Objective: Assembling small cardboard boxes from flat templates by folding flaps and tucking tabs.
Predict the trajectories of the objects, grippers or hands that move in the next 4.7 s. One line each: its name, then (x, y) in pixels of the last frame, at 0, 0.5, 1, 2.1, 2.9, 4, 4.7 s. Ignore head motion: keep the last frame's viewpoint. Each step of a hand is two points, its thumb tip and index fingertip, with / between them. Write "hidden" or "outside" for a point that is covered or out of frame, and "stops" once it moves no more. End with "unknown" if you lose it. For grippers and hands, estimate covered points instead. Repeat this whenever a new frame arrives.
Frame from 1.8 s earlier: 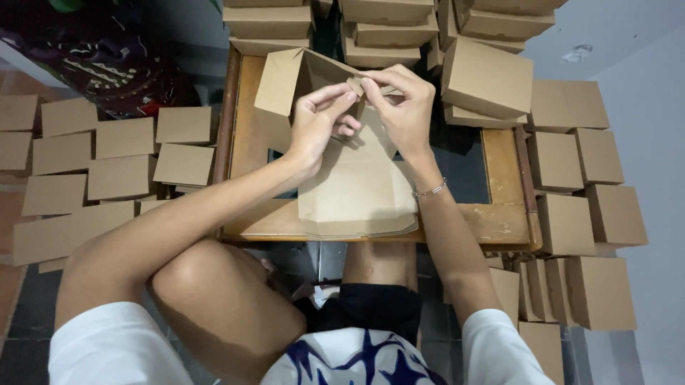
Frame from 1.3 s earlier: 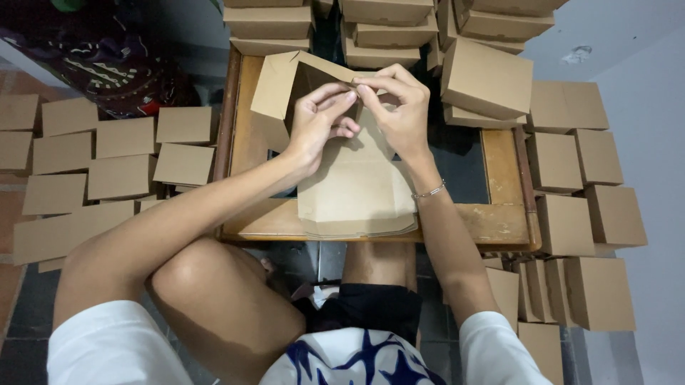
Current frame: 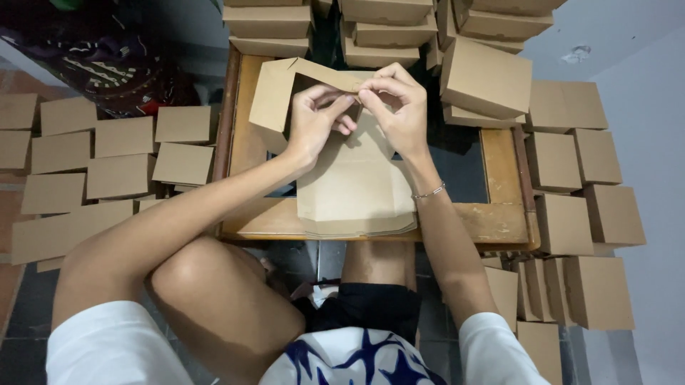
brown cardboard clamshell box: (310, 96) (316, 99) (331, 124) (342, 128) (340, 127) (345, 126) (347, 124)
left hand: (350, 100)/(351, 98) (357, 102)/(362, 82) (358, 185)/(385, 149) (377, 172)/(391, 151) (376, 171)/(388, 151) (395, 210)/(415, 185) (330, 173)/(327, 82)
right hand: (362, 94)/(359, 90) (369, 87)/(370, 72) (374, 107)/(370, 105) (373, 105)/(375, 102) (371, 105)/(375, 110) (369, 104)/(373, 111) (383, 94)/(377, 87)

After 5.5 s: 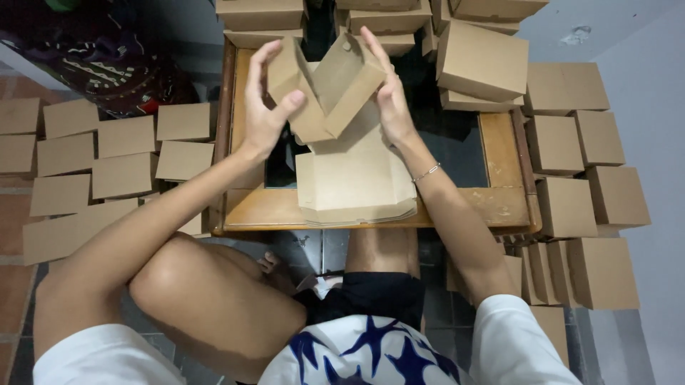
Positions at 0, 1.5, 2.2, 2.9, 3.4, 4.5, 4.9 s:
brown cardboard clamshell box: (325, 90) (349, 105) (346, 102) (342, 115) (341, 115) (332, 84) (345, 81)
left hand: (303, 98)/(281, 43) (360, 138)/(363, 121) (361, 137)/(363, 122) (311, 72)/(313, 59) (318, 80)/(324, 67) (314, 70)/(294, 36) (339, 95)/(304, 42)
right hand: (386, 95)/(365, 34) (386, 142)/(365, 53) (390, 155)/(369, 56) (370, 162)/(359, 53) (375, 161)/(360, 54) (352, 100)/(378, 45) (370, 92)/(402, 45)

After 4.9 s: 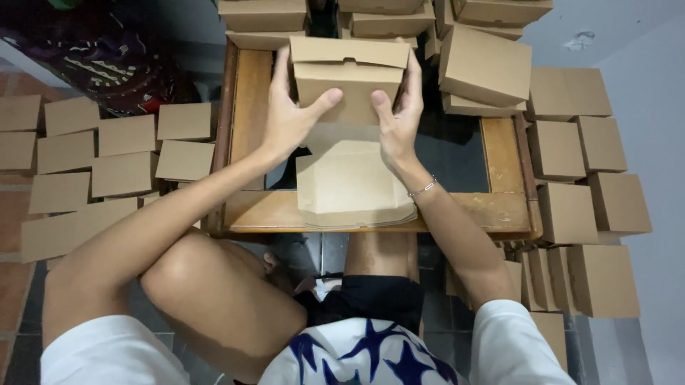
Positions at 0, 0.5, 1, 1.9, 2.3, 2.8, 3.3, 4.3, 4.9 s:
brown cardboard clamshell box: (348, 80) (322, 60) (345, 72) (351, 77) (343, 83) (340, 86) (336, 72) (328, 75) (337, 64)
left hand: (341, 95)/(307, 42) (313, 75)/(268, 36) (333, 84)/(310, 31) (348, 122)/(312, 41) (336, 114)/(317, 69) (320, 106)/(326, 54) (330, 96)/(310, 51) (306, 99)/(319, 54) (324, 83)/(278, 27)
right hand: (372, 92)/(404, 45) (347, 98)/(354, 65) (357, 85)/(376, 44) (359, 98)/(412, 31) (336, 98)/(358, 47) (343, 103)/(374, 58) (351, 88)/(371, 43) (340, 103)/(369, 44) (380, 85)/(391, 39)

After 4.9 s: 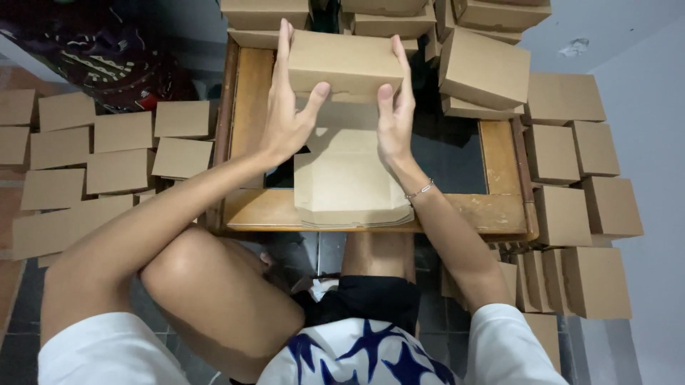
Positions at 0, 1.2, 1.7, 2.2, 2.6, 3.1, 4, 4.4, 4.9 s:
brown cardboard clamshell box: (344, 66) (520, 59) (499, 56) (516, 46) stops
left hand: (330, 85)/(286, 28) (496, 86)/(473, 31) (474, 81)/(440, 48) (473, 74)/(457, 49) (464, 80)/(448, 41) (347, 94)/(345, 71) (340, 96)/(328, 57) (339, 97)/(329, 57) (310, 80)/(318, 54)
right hand: (386, 89)/(396, 44) (547, 98)/(574, 68) (536, 83)/(544, 60) (550, 86)/(558, 62) (566, 99)/(605, 77) (392, 110)/(391, 101) (348, 89)/(350, 63) (348, 88)/(351, 58) (360, 83)/(358, 55)

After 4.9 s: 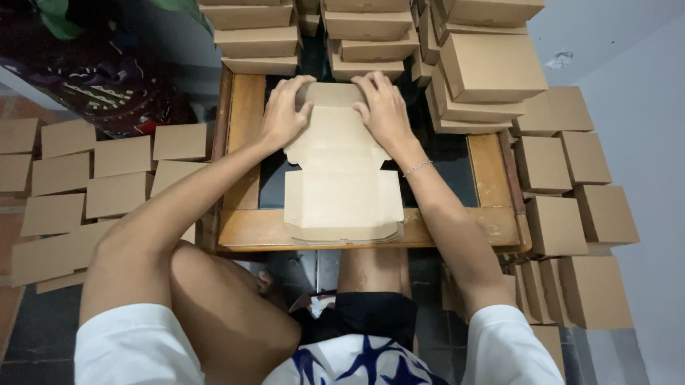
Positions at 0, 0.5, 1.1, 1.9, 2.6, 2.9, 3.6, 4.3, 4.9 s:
left hand: (308, 105)/(314, 81) (306, 107)/(317, 99) (311, 108)/(318, 111) (341, 147)/(322, 115) (366, 184)/(365, 140) (365, 183)/(370, 144) (366, 188)/(368, 155) (368, 189)/(372, 148) (366, 185)/(367, 147)
right hand: (355, 105)/(352, 80) (365, 104)/(364, 106) (376, 111)/(355, 114) (364, 126)/(360, 111) (373, 122)/(356, 116) (363, 114)/(342, 113) (330, 108)/(309, 109) (367, 114)/(357, 115) (339, 127)/(343, 99)

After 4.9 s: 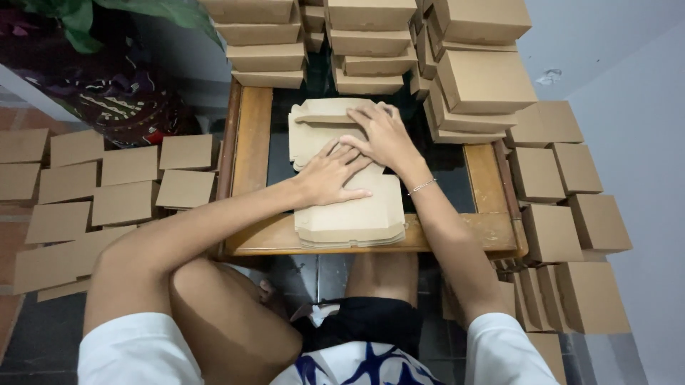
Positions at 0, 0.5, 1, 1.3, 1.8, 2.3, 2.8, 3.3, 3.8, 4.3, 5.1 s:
flat cardboard box template: (347, 174) (348, 176) (347, 176) (347, 168) (345, 143) (347, 152) (347, 162) stops
left hand: (368, 195)/(370, 159) (371, 197)/(372, 161) (370, 195)/(375, 161) (377, 218)/(391, 188) (362, 185)/(372, 157) (365, 186)/(359, 146) (368, 183)/(356, 156) (364, 197)/(360, 180) (368, 165)/(372, 152) (357, 162)/(347, 126) (346, 161)/(338, 125)
right hand: (344, 139)/(348, 114) (351, 128)/(347, 116) (372, 122)/(363, 122) (378, 112)/(371, 118) (370, 93)/(362, 85) (373, 103)/(360, 103) (352, 156)/(355, 137) (355, 142)/(347, 126) (362, 150)/(346, 128) (352, 151)/(347, 125) (365, 152)/(371, 124)

